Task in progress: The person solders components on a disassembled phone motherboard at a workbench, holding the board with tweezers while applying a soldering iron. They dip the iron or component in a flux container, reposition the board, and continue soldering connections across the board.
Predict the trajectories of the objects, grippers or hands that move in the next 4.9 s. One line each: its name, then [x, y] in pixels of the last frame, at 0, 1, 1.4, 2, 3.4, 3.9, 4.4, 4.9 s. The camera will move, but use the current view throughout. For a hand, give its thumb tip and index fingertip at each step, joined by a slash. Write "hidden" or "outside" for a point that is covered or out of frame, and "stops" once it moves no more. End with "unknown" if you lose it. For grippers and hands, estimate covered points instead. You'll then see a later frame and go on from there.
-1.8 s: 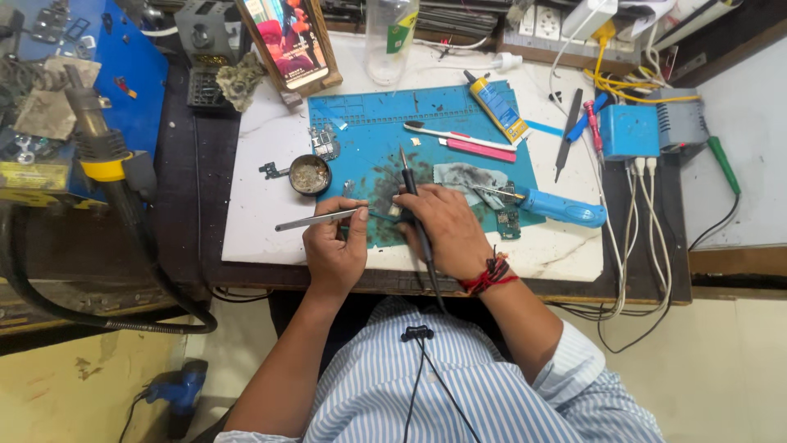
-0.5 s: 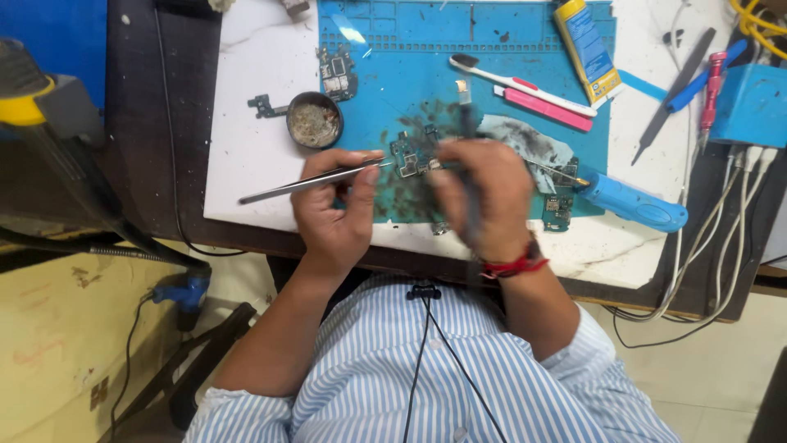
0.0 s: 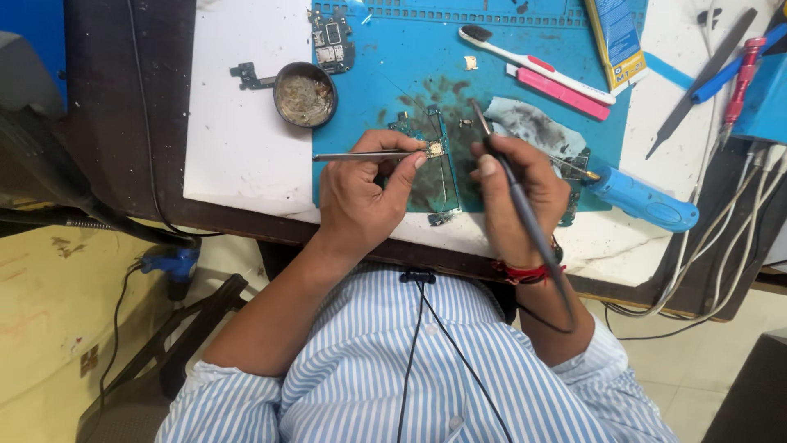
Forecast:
dark gray corded soldering iron: [519, 201] [507, 234] [504, 232] stops
right hand: [488, 163]/[496, 146] [463, 190]/[475, 184] [457, 188]/[470, 184] stops

